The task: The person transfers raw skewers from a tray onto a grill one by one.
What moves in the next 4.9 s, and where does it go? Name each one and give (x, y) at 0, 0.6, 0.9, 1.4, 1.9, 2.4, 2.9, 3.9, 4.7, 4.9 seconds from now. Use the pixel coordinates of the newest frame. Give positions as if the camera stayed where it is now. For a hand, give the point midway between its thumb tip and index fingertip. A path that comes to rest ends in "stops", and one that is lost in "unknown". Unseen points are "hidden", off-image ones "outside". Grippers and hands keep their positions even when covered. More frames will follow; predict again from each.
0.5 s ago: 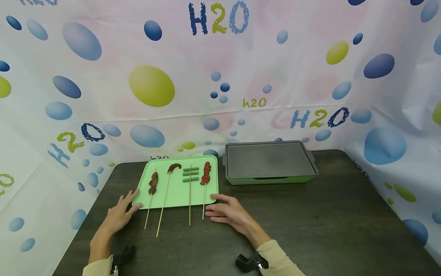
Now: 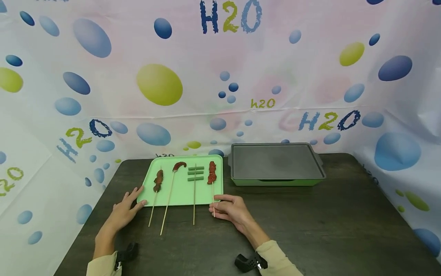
red meat skewer: (212, 177) (208, 177) (209, 173) (227, 162) (239, 159) (246, 160) stops
right hand: (213, 201) (212, 204) (214, 201) (230, 191) (242, 185) (248, 184) (249, 184) (219, 195) (201, 208) (197, 208)

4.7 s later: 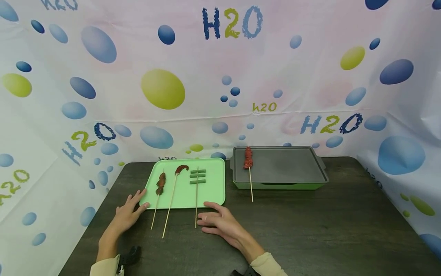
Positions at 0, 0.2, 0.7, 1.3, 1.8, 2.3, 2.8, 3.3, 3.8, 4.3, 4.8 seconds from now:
green vegetable skewer: (197, 182) (197, 182) (197, 181) (198, 174) (212, 163) (232, 159) (264, 150) (270, 159) stops
right hand: (203, 210) (199, 211) (196, 212) (199, 211) (214, 204) (237, 202) (268, 190) (276, 191) (277, 191) (252, 194) (206, 216)

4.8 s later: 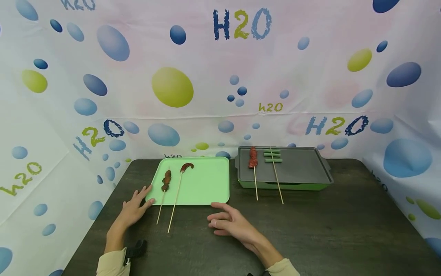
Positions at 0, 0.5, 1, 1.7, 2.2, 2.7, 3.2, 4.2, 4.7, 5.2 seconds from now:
curved octopus tentacle skewer: (182, 171) (182, 171) (183, 171) (187, 171) (201, 165) (234, 155) (267, 143) (289, 156) stops
right hand: (211, 213) (185, 216) (174, 216) (185, 221) (206, 222) (239, 217) (276, 200) (299, 202) (305, 197) (295, 188)

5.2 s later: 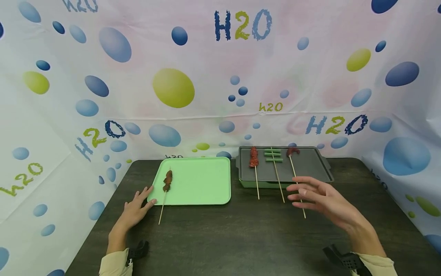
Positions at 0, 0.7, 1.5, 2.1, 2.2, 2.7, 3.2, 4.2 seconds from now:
brown meat skewer: (167, 187) (167, 187) (167, 187) (167, 187) (167, 187) (168, 185) (172, 186) (201, 173)
right hand: (296, 186) (235, 200) (179, 206) (166, 203) (165, 204) (163, 204) (168, 207) (199, 201)

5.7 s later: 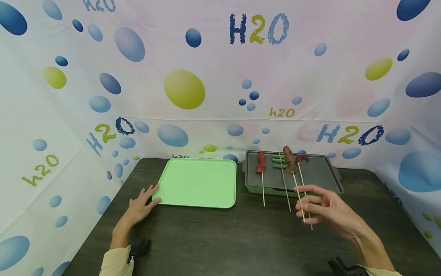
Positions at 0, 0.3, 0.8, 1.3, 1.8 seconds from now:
brown meat skewer: (291, 167) (307, 166) (318, 170) (322, 173) (322, 175)
right hand: (298, 198) (314, 195) (325, 195) (331, 197) (330, 198)

